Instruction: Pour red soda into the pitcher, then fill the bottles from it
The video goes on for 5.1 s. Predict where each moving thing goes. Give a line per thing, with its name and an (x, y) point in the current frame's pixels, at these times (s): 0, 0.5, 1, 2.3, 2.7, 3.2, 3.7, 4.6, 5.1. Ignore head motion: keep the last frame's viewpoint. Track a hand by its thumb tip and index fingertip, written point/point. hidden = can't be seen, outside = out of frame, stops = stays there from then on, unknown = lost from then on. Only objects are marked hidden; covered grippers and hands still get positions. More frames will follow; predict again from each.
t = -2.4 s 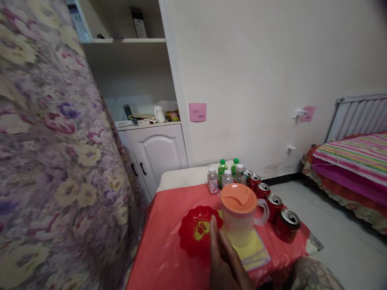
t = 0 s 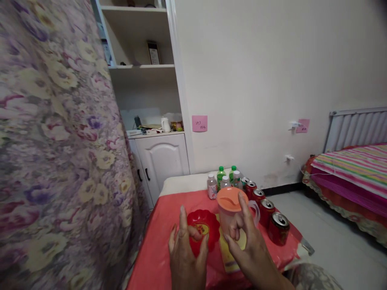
orange pitcher lid: (232, 199) (232, 199) (232, 199) (234, 196) (234, 196) (229, 181) (176, 226) (199, 234) (198, 234)
left hand: (201, 235)/(178, 211) (208, 245)/(197, 218) (221, 247)/(219, 227) (230, 195)/(233, 198) (231, 194)/(233, 197) (224, 183)/(226, 180) (175, 230)/(174, 225) (198, 232)/(194, 235) (186, 242)/(189, 238)
right hand: (232, 233)/(238, 197) (244, 224)/(247, 202) (254, 210)/(254, 200) (244, 217)/(249, 217) (243, 217)/(250, 219) (243, 219)/(248, 217) (244, 219)/(248, 217) (244, 219)/(248, 217) (244, 219)/(245, 211)

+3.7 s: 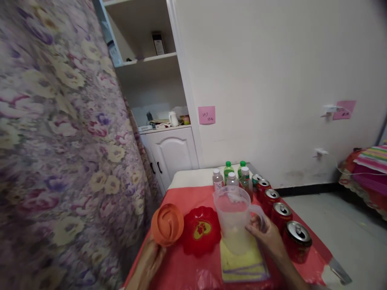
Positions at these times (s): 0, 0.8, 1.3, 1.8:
orange pitcher lid: (167, 225) (196, 233) (193, 234) (192, 234)
left hand: (169, 227)/(168, 222) (197, 230)/(193, 232) (183, 240)/(188, 235) unknown
right hand: (247, 225)/(253, 222) (247, 225)/(253, 222) (247, 224)/(251, 215) (255, 216)/(251, 209)

